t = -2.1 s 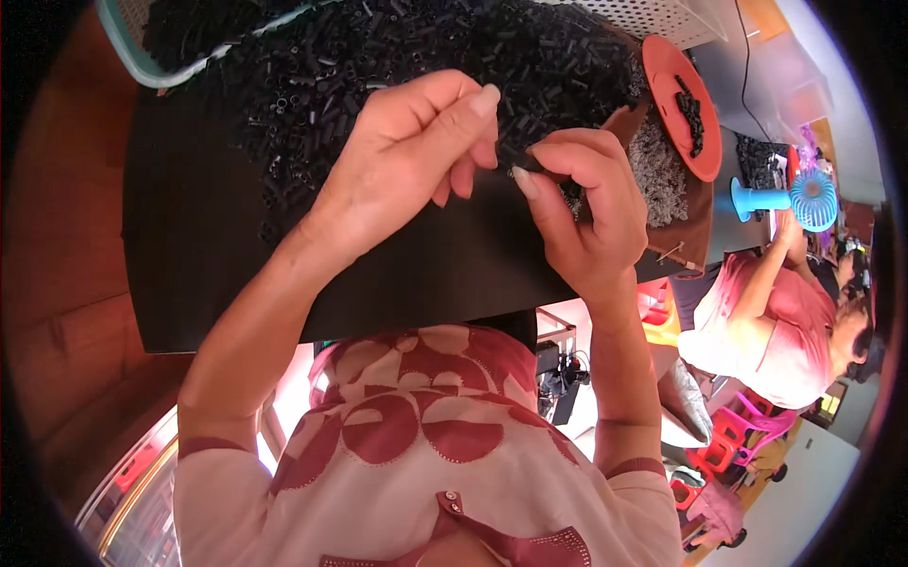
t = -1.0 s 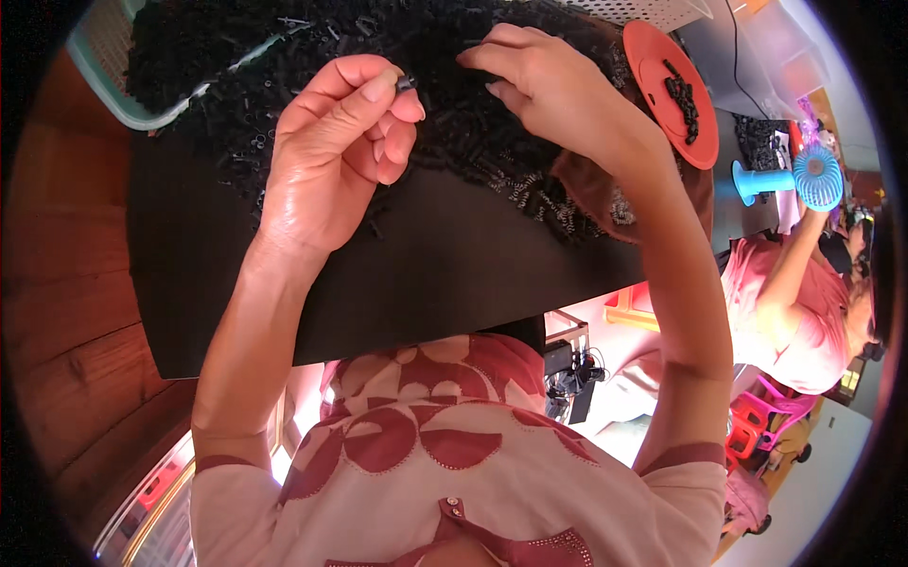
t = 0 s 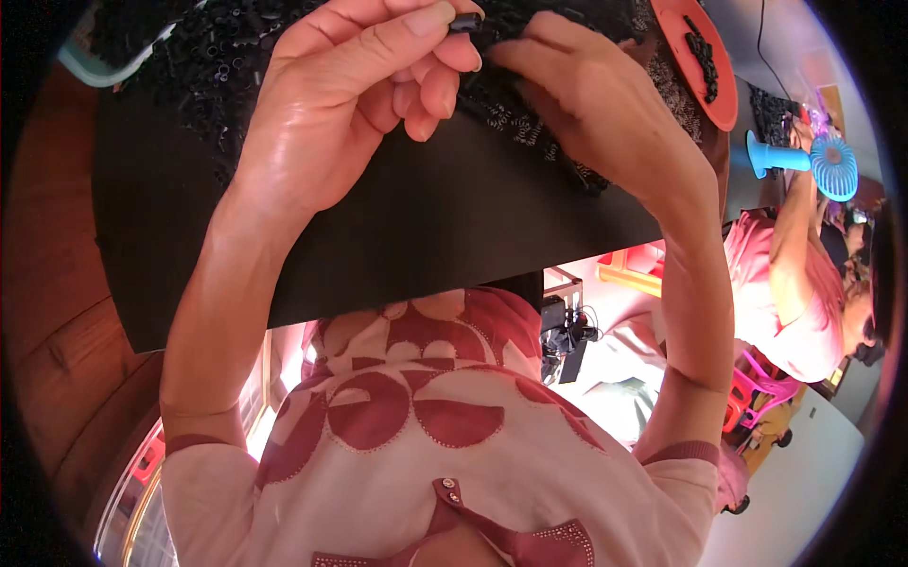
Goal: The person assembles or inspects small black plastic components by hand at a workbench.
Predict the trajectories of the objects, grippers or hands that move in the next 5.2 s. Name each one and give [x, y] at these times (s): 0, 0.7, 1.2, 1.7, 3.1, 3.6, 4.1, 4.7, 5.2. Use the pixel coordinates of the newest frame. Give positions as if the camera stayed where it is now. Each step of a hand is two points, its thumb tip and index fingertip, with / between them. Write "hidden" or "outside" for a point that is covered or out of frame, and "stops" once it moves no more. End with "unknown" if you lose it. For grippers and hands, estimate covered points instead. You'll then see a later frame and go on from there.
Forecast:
small black plastic tube: [465, 23] [439, 21] hidden hidden outside outside outside outside outside
left hand: [411, 4]/outside [361, 32]/[409, 30] outside outside outside outside outside outside outside
right hand: [540, 86]/[509, 63] [545, 134]/[526, 105] [543, 76]/[523, 56] [535, 81]/[528, 69] [481, 17]/[470, 3] [495, 3]/outside [449, 93]/[423, 76] [499, 51]/[497, 41] [493, 21]/[514, 10]

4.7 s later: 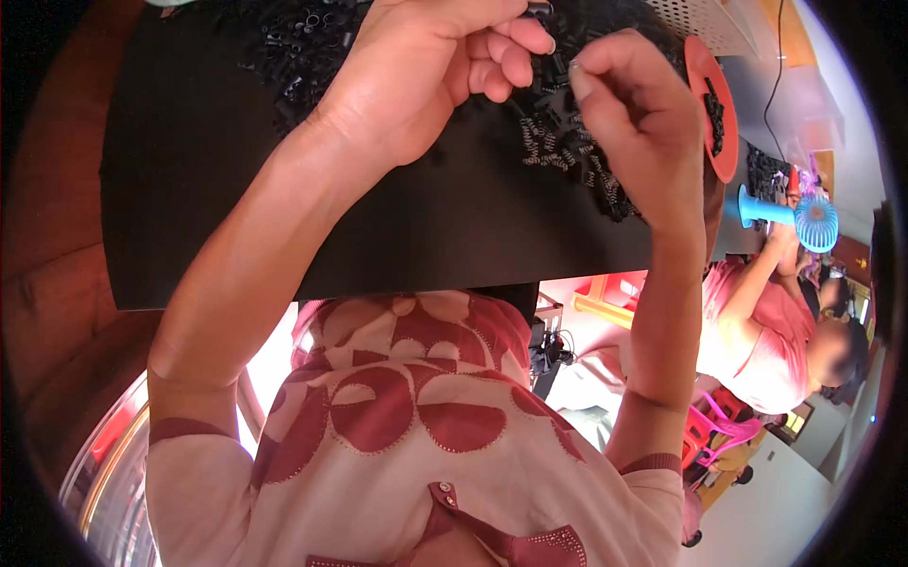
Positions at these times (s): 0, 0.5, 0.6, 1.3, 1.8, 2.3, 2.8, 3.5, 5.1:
small black plastic tube: [538, 10] [561, 31] [561, 30] [556, 27] [545, 17] [563, 23] [555, 25] [561, 29] hidden
left hand: outside outside/[553, 14] outside/[553, 14] outside/[538, 9] outside/[556, 33] [557, 0]/[584, 54] outside/[554, 20] outside/[545, 33] outside/[511, 10]
right hand: [577, 84]/[580, 76] [609, 67]/[632, 66] [632, 82]/[654, 88] [563, 46]/[571, 5] [560, 30]/[554, 22] [576, 31]/[573, 27] [564, 34]/[559, 23] [574, 72]/[571, 54] [576, 109]/[563, 75]

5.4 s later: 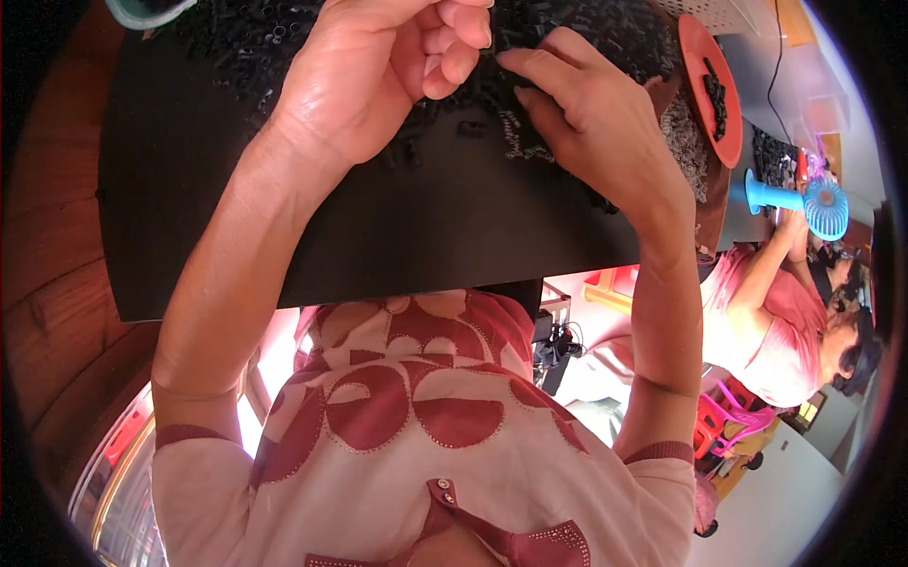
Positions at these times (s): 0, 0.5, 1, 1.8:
left hand: outside outside outside outside/[484, 6]
right hand: [529, 92]/[518, 66] [543, 99]/[535, 75] [536, 102]/[529, 81] [515, 105]/[516, 90]

